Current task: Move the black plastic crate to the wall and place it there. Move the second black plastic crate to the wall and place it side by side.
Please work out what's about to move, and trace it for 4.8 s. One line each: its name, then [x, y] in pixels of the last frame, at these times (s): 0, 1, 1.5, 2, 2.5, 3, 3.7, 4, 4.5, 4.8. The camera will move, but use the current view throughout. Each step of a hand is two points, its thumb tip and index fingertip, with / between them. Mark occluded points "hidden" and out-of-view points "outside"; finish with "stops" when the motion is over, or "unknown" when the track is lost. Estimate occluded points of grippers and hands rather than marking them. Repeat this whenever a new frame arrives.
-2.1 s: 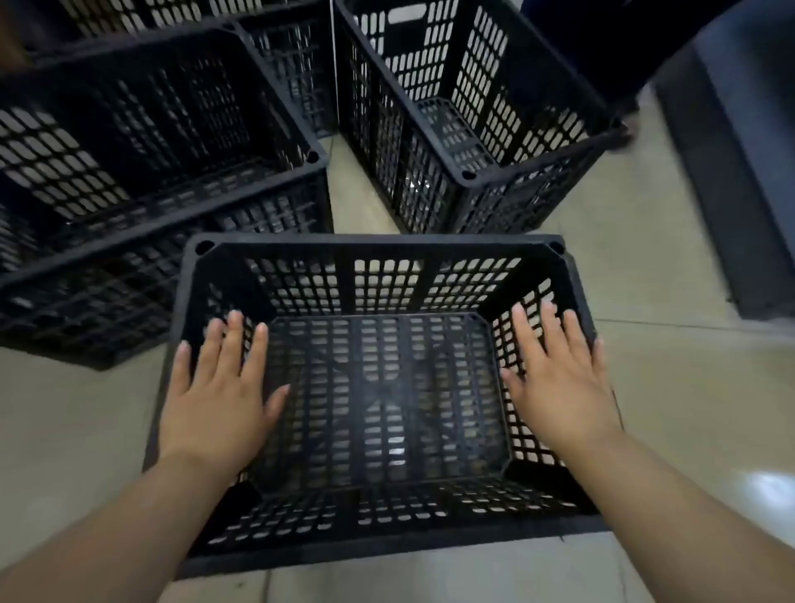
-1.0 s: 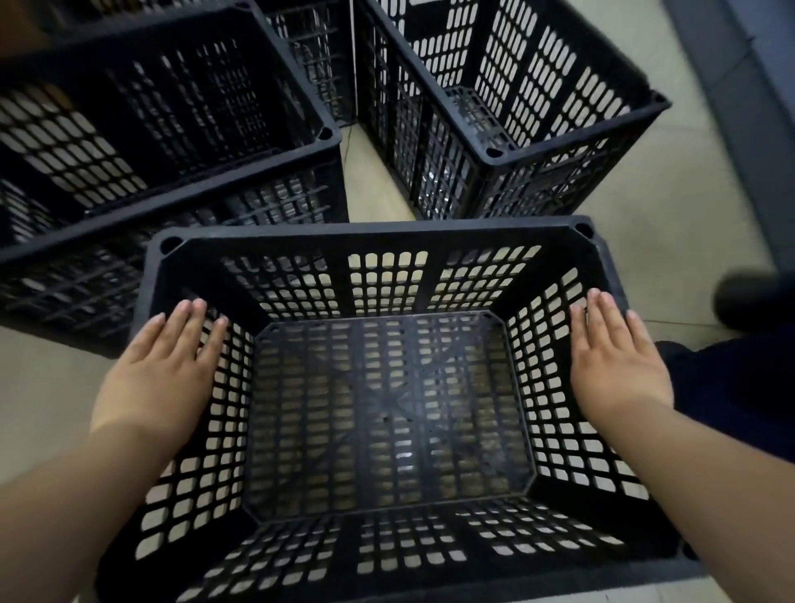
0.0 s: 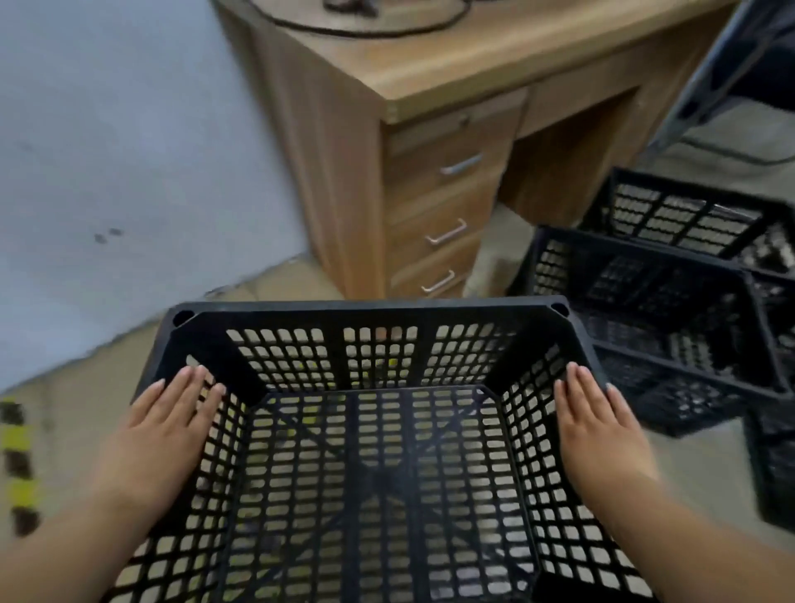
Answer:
black plastic crate: [376, 466] outside outside outside outside stops
left hand: [193, 421]/[225, 370] outside outside outside outside [123, 257]/[144, 195] [562, 317]/[610, 260] [608, 270]/[641, 223] [600, 249]/[612, 214] [572, 257]/[580, 227]
right hand: [568, 425]/[554, 369] [104, 305]/[121, 296] [126, 337]/[102, 308] [96, 333]/[92, 311] [31, 288]/[1, 244] [204, 254]/[201, 189] outside outside [776, 292]/outside [745, 302]/[760, 268]

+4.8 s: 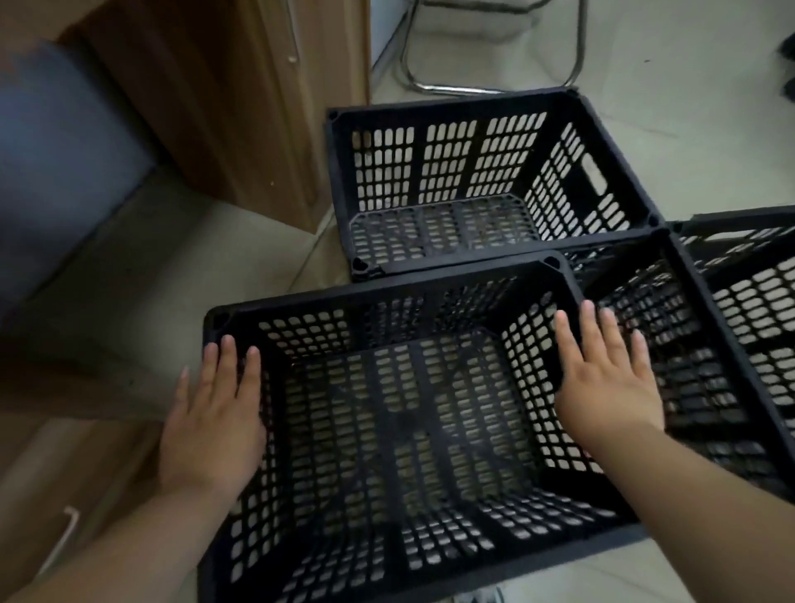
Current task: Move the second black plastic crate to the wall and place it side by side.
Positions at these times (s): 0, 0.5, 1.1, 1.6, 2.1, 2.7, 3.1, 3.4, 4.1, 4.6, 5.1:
black plastic crate: [404, 429] [405, 416] [408, 466] outside hidden hidden hidden hidden outside outside outside
left hand: [264, 399]/[244, 334] [236, 412]/[252, 343] [151, 503]/[196, 406] outside unknown
right hand: [569, 369]/[572, 300] [561, 343]/[540, 295] [613, 383]/[589, 321] outside/[616, 492] outside unknown

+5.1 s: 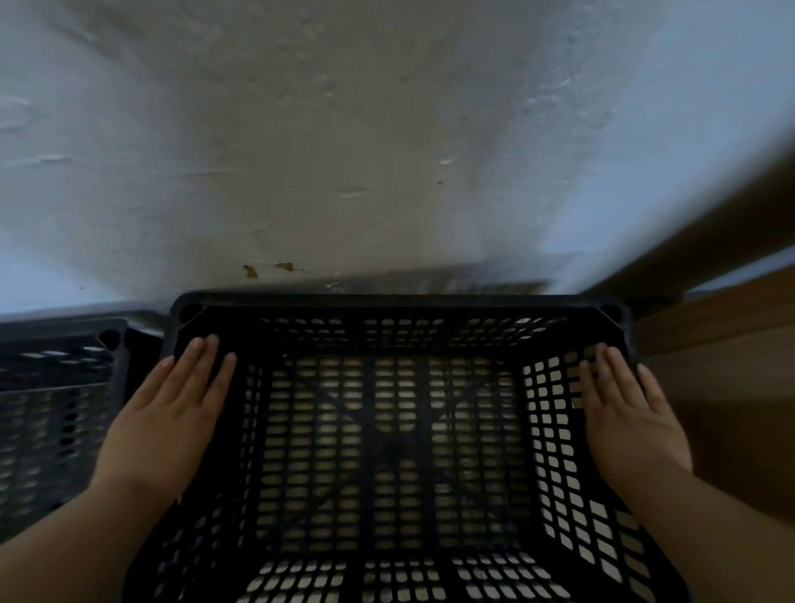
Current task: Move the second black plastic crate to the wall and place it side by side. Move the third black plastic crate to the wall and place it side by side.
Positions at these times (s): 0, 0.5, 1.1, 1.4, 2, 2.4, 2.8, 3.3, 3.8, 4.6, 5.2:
black plastic crate: [397, 448] [404, 440] [396, 490] stops
left hand: [172, 439]/[213, 358] [181, 443]/[217, 357] [232, 487]/[227, 386] outside unknown
right hand: [598, 410]/[581, 351] [595, 373]/[582, 319] [620, 456]/[632, 360] outside unknown

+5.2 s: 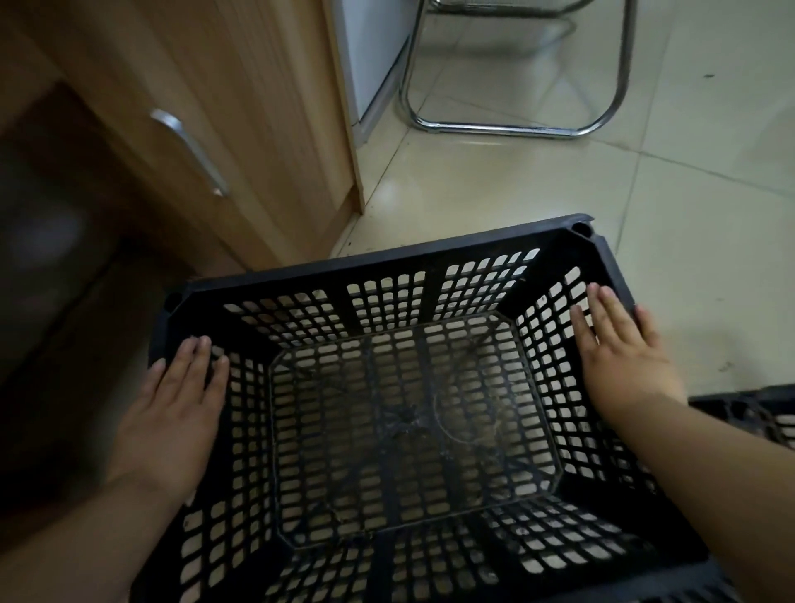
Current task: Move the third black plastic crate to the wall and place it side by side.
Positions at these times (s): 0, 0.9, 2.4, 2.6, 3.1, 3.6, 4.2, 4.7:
black plastic crate: [407, 423] outside hidden hidden hidden hidden hidden hidden
left hand: [190, 452]/[211, 344] outside unknown
right hand: [604, 354]/[574, 297] outside unknown

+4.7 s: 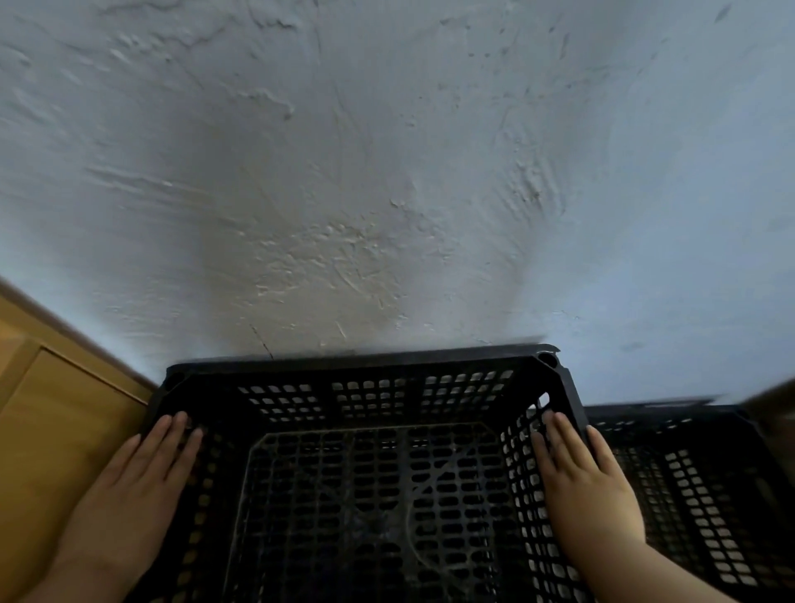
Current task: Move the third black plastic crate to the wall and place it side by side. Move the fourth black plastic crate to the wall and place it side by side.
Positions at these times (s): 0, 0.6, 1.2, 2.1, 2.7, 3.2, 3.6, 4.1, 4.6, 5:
black plastic crate: [373, 497] [422, 512] stops
left hand: [136, 525]/[190, 427] [396, 511]/[432, 419] outside unknown
right hand: [549, 477]/[541, 437] outside unknown

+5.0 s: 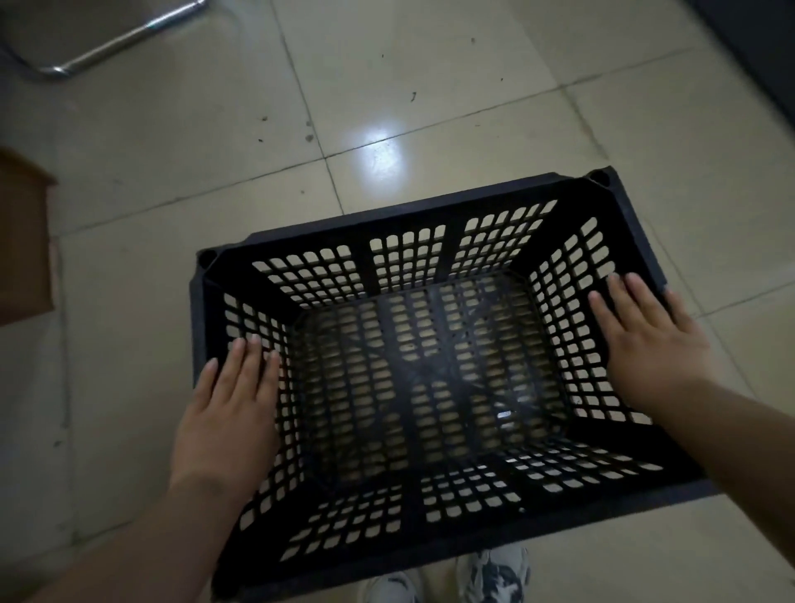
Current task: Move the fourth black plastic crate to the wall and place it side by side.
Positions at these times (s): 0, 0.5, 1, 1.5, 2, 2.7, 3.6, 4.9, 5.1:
black plastic crate: [422, 379] [427, 377] [421, 405] [377, 536] outside hidden hidden hidden hidden
left hand: [267, 400]/[268, 334] [239, 366]/[253, 304] [177, 411]/[188, 325] outside unknown
right hand: [607, 335]/[592, 278] [609, 313]/[588, 266] [632, 308]/[609, 244] [740, 374]/[661, 275] unknown

